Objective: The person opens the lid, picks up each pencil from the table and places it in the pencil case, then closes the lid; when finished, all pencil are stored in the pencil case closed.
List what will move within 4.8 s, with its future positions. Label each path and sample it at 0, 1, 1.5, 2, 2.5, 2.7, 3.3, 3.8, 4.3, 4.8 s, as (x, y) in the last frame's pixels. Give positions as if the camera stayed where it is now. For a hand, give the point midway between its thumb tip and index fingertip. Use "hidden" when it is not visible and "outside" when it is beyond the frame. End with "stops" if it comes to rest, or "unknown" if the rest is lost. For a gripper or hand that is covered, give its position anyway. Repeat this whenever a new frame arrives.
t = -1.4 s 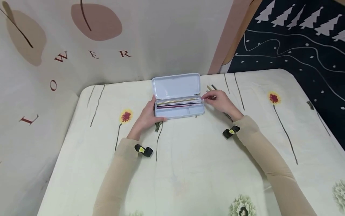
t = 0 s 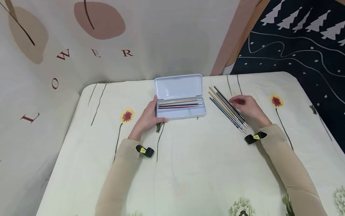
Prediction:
black pencil: (230, 104) (228, 103) (227, 101) (225, 100) (215, 99) (211, 100) (198, 101) (190, 103) (184, 104) (180, 104)
right hand: (228, 102) (227, 103) (228, 101) (226, 101) (217, 101) (212, 101) (201, 100) (193, 101) (186, 101) (182, 101)

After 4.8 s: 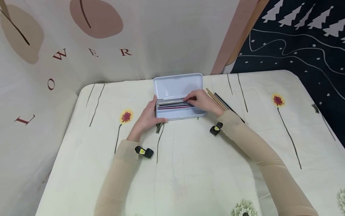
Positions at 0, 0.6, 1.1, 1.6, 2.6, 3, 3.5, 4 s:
right hand: (182, 101) (180, 102) (184, 103) (198, 98) (220, 99) (227, 101) (228, 107) (227, 107)

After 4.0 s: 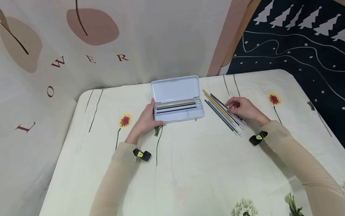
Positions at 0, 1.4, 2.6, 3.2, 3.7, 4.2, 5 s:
dark navy pencil: (228, 109) (219, 103) (188, 105) (180, 105) (176, 106) stops
right hand: (224, 108) (217, 104) (192, 104) (181, 105) (174, 106) (175, 104) (203, 99)

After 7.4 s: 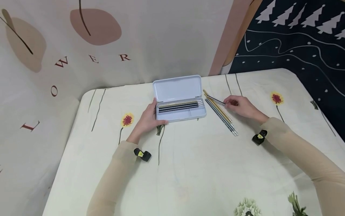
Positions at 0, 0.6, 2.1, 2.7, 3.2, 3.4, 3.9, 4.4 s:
dark pencil with white lettering: (224, 104) (218, 100) (182, 103) (178, 105) (178, 108) stops
right hand: (221, 104) (216, 99) (182, 101) (174, 105) (175, 108) (175, 108) (184, 101) (201, 100)

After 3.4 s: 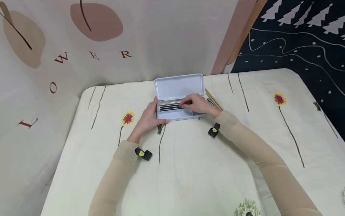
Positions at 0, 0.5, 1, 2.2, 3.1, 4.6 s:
yellow pencil: (219, 106) (219, 106) (219, 106) (219, 106) (219, 104) (228, 92)
right hand: (177, 107) (186, 100) (203, 99) (217, 105) (216, 104) (228, 94)

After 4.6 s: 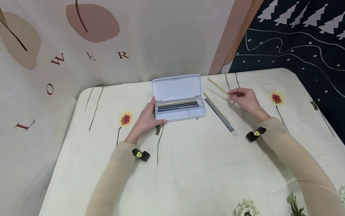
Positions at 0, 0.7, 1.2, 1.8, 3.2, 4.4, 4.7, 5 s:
yellow pencil: (225, 92) (217, 97) (208, 99) (196, 100) (178, 105) stops
right hand: (226, 94) (219, 99) (209, 99) (198, 100) (179, 104) (199, 99) (204, 99) (209, 100)

